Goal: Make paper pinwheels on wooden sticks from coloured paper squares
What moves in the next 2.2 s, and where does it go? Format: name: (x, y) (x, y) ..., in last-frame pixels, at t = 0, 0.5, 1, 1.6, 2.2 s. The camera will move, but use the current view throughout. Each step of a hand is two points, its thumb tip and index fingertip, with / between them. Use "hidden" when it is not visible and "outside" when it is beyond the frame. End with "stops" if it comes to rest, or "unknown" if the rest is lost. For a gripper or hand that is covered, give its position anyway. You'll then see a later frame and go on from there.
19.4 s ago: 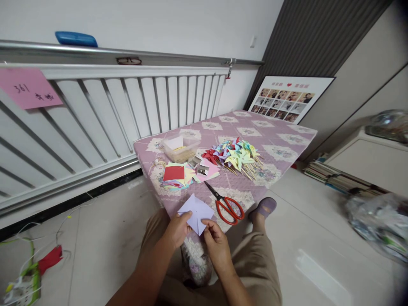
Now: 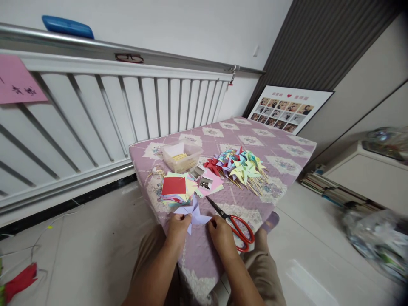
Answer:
left hand: (192, 214)/(193, 216) (192, 214)/(193, 218) (194, 217)/(194, 223) (194, 218)/(191, 226) (194, 218)/(194, 224)
right hand: (211, 222)/(208, 225) (214, 225)/(215, 231) (209, 224)/(210, 230) (200, 218)/(202, 225) (199, 222)/(196, 225)

